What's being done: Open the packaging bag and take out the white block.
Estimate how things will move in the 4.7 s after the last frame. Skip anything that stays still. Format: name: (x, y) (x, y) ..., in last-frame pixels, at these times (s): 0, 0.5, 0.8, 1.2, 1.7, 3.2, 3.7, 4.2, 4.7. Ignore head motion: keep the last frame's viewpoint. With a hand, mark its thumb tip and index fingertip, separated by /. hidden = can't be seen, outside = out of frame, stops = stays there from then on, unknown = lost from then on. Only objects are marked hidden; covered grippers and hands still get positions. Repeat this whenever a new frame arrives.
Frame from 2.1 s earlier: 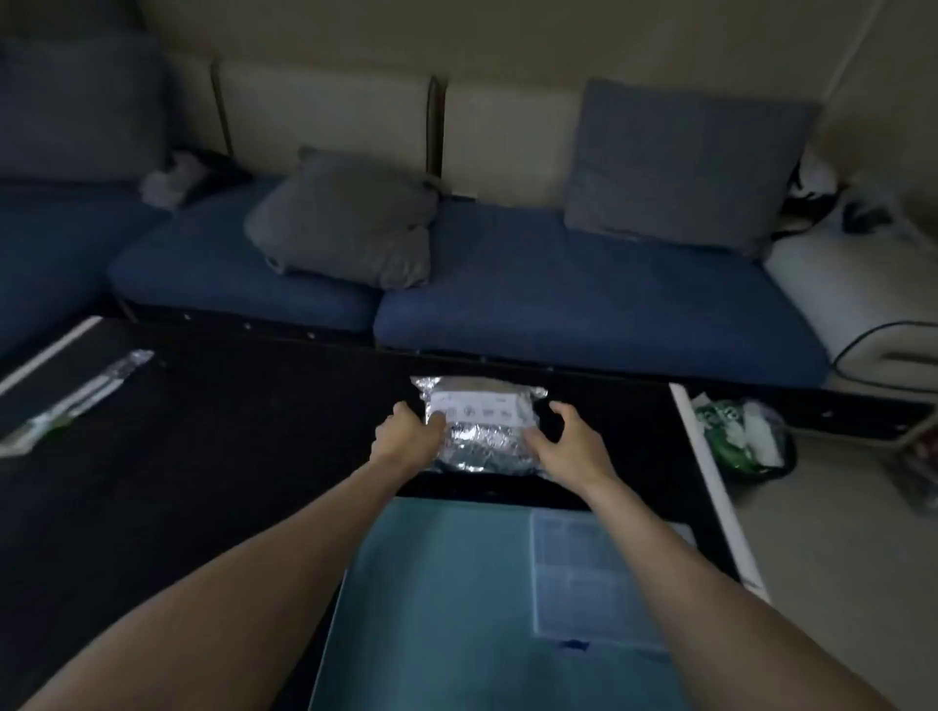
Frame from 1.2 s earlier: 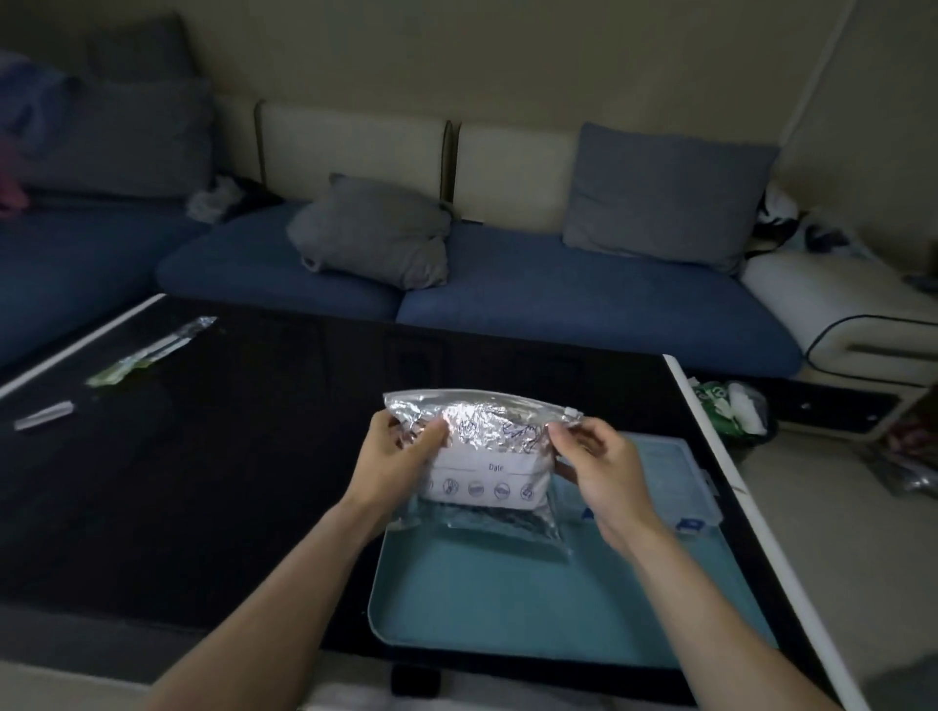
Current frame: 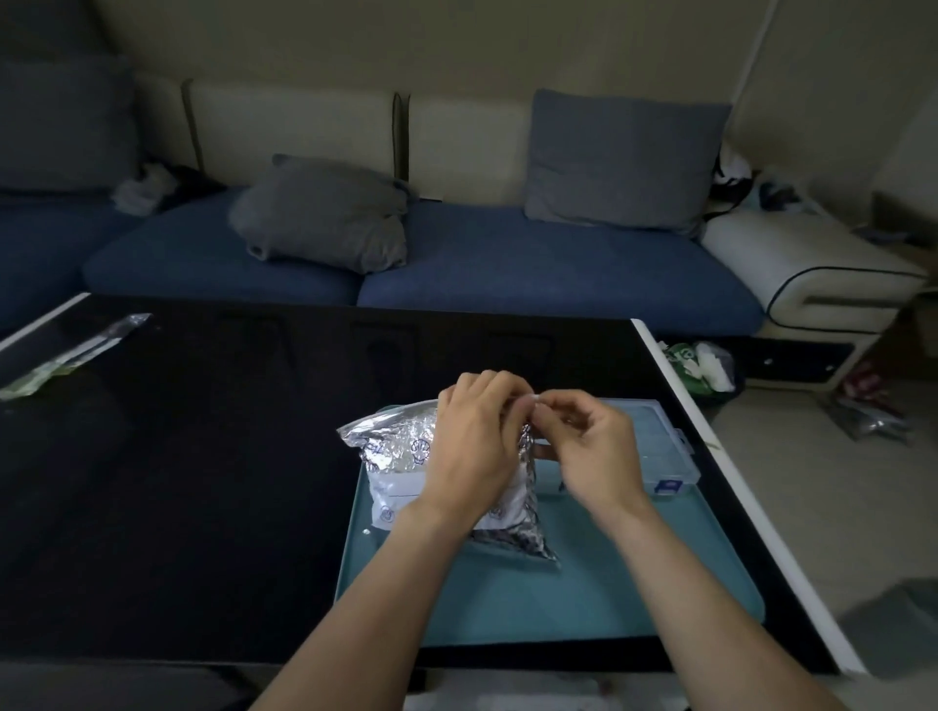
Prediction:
silver foil zip bag: (425, 472) (458, 466) (474, 459) (450, 455) (438, 404) (406, 444) stops
clear plastic storage box: (645, 447) (645, 447) (645, 447) (645, 447) (645, 447) (617, 457) (618, 460) (644, 474) (618, 459)
left hand: (528, 396)/(529, 401) (444, 397)/(445, 398) (366, 400)/(365, 409) (383, 372)/(371, 402) (403, 401)/(405, 369) (558, 465)/(559, 431) (573, 509)/(558, 433) (578, 496)/(520, 432) (568, 514)/(534, 453)
right hand: (533, 409)/(528, 403) (536, 404)/(534, 396) (558, 399)/(554, 398) (487, 386)/(510, 389) (454, 391)/(470, 350) (660, 484)/(634, 453) (662, 503)/(636, 455) (670, 463)/(671, 439) (595, 406)/(599, 388)

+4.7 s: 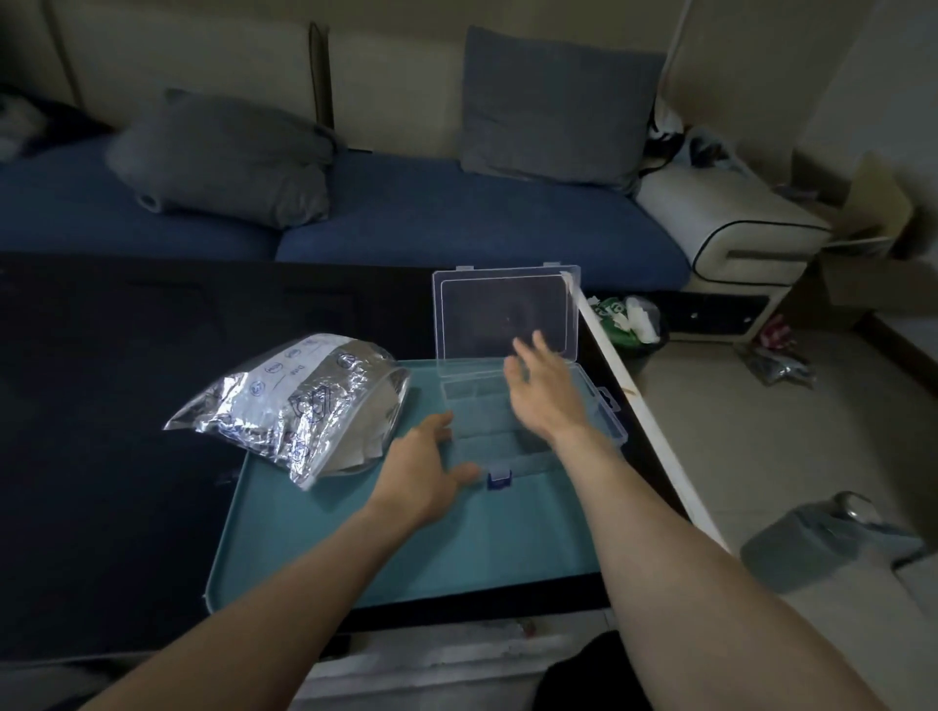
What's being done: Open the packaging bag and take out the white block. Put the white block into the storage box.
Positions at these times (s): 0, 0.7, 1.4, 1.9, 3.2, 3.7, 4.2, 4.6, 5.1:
silver foil zip bag: (299, 405) (296, 384) (281, 390) (279, 392) (271, 396) stops
clear plastic storage box: (516, 403) (481, 412) stops
stack of white square pads: hidden hidden hidden (363, 404) (392, 434) (389, 412) (396, 426) (403, 424) (408, 416)
left hand: (477, 466)/(445, 407) (333, 387)/(333, 356) (320, 375)/(324, 359) (317, 376)/(321, 356) (405, 388)/(432, 431) (391, 378)/(417, 400) (407, 379)/(450, 398) (422, 450)/(435, 431) (414, 464)/(427, 437)
right hand: (508, 355)/(515, 337) (364, 423)/(381, 374) (335, 416)/(354, 399) (369, 406)/(386, 411) (405, 394)/(413, 385) (425, 386)/(431, 388) (412, 388)/(417, 382) (402, 412)/(400, 392) (425, 375)/(438, 357)

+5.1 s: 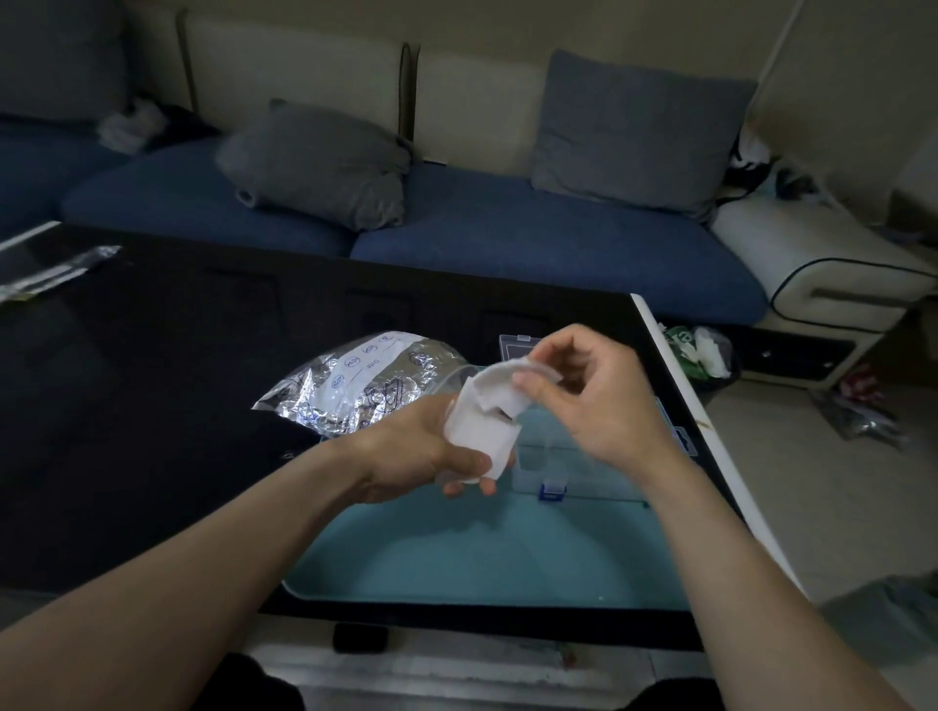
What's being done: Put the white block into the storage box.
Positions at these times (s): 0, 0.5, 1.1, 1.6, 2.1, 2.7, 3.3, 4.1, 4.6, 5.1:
stack of white square pads: (488, 418) (492, 437) (487, 422) (474, 431) (484, 433) (493, 432) (476, 423) (465, 414) (468, 443) (476, 424)
left hand: (489, 467)/(503, 442) (498, 408)/(522, 435) (499, 429)/(514, 428) (482, 388)/(521, 408) (470, 353)/(538, 411) (486, 378)/(532, 428) (506, 416)/(529, 391) (512, 434)/(515, 401) (507, 436)/(512, 422) (514, 466)/(530, 443)
right hand: (510, 379)/(526, 363) (497, 441)/(513, 404) (501, 409)/(510, 399) (562, 347)/(563, 339) (472, 437)/(475, 393) (495, 423)/(504, 401) (460, 481)/(471, 346) (446, 475)/(448, 374) (457, 483)/(432, 390) (467, 480)/(451, 381)

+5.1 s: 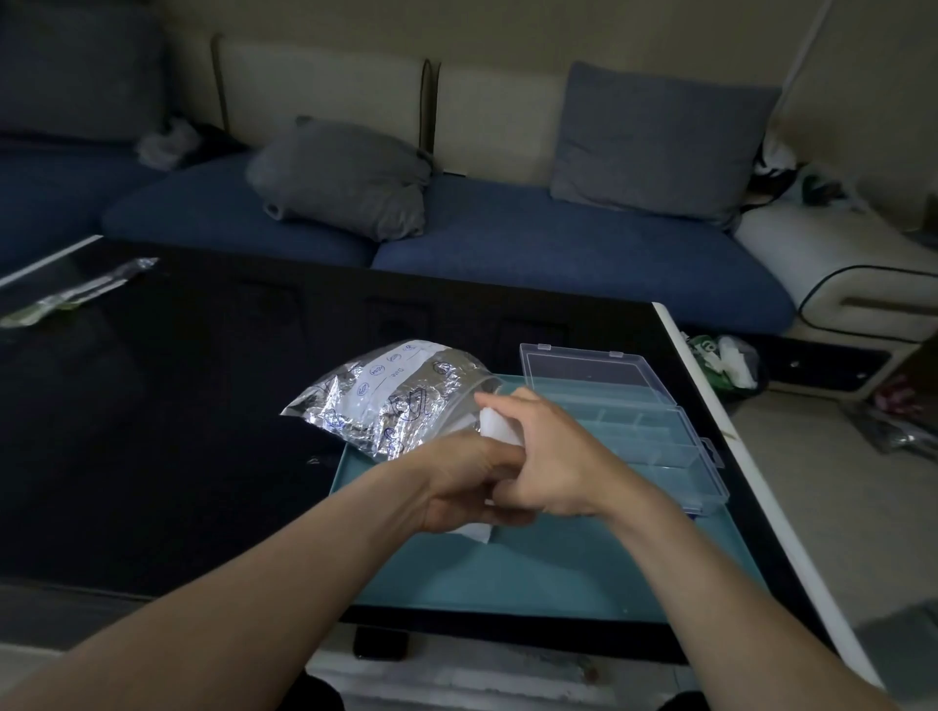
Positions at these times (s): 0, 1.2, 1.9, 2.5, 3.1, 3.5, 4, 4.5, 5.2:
stack of white square pads: (498, 432) (551, 430) (550, 432) (549, 434) (549, 434) hidden hidden hidden hidden
stack of white square pads: hidden hidden hidden hidden (467, 418) (529, 401) (543, 415) (534, 409) (526, 398)
left hand: (537, 475)/(553, 452) (542, 461)/(529, 440) (486, 400)/(493, 389) (438, 452)/(451, 411) (437, 443)/(449, 392) (441, 439)/(450, 392) (529, 440)/(540, 437) (520, 411)/(524, 413) (509, 411)/(528, 384)
right hand: (490, 488)/(474, 389) (545, 415)/(570, 401) (493, 469)/(496, 437) (464, 492)/(476, 491) (427, 442)/(452, 423) (501, 416)/(509, 405) (539, 389)/(537, 434) (525, 405)/(540, 397) (513, 380)/(518, 383)

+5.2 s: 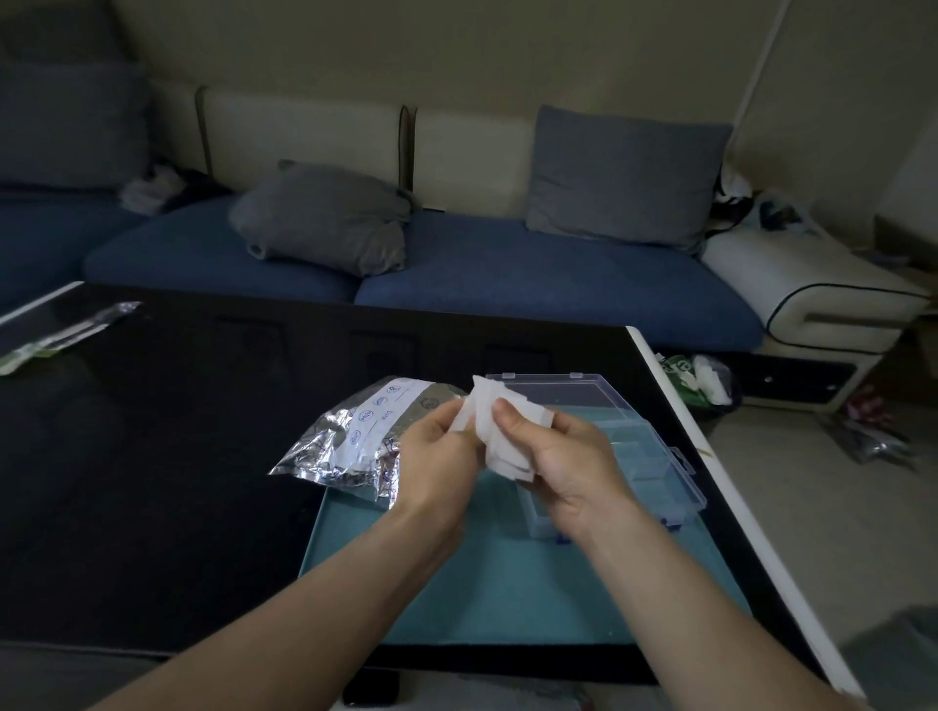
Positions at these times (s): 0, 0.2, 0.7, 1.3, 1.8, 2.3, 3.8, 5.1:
stack of white square pads: (503, 425) (510, 425) (508, 441) (502, 454) (469, 477) (472, 480) (482, 488) (530, 510)
left hand: (487, 438)/(503, 412) (483, 406)/(514, 405) (475, 402)/(499, 418) (467, 410)/(496, 420) (491, 424)/(508, 432) (509, 444)/(527, 443) (532, 449)/(534, 445) (568, 533)/(580, 517)
right hand: (489, 408)/(495, 411) (492, 405)/(505, 409) (497, 418)/(518, 414) (496, 411)/(516, 414) (488, 459)/(484, 375) (468, 521)/(454, 421) (462, 527)/(465, 431) (555, 533)/(510, 472)

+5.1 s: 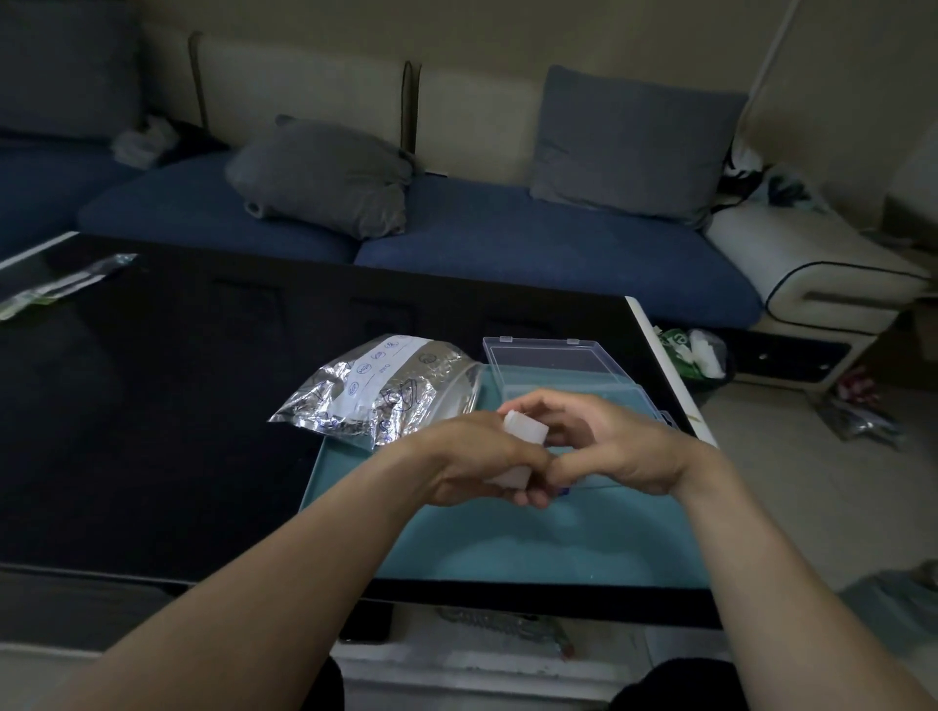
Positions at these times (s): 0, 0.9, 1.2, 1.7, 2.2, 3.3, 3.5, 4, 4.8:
silver foil zip bag: (384, 390) (384, 390) (384, 390) (384, 390) (359, 381) (380, 396) (350, 390) stops
clear plastic storage box: (579, 396) (581, 418) (580, 419) (533, 398) stops
stack of white square pads: (520, 444) (527, 402) (521, 405) (510, 417) (510, 417) (510, 417) (510, 417) (510, 417) hidden
stack of white square pads: hidden hidden hidden hidden (433, 402) (495, 352) (534, 337) (490, 349) (456, 357)
left hand: (556, 481)/(569, 467) (532, 465)/(541, 441) (535, 468)/(536, 450) (468, 364)/(451, 326) (409, 358)/(409, 376) (407, 364)/(407, 371) (446, 365)/(457, 326) (459, 338)/(476, 340) (450, 374)/(464, 365)
right hand: (545, 479)/(503, 424) (539, 401)/(534, 374) (527, 400)/(527, 392) (518, 409)/(506, 388) (412, 430)/(433, 386) (492, 359)/(502, 358) (536, 336)/(529, 337) (491, 349)/(483, 349) (476, 367)/(485, 354)

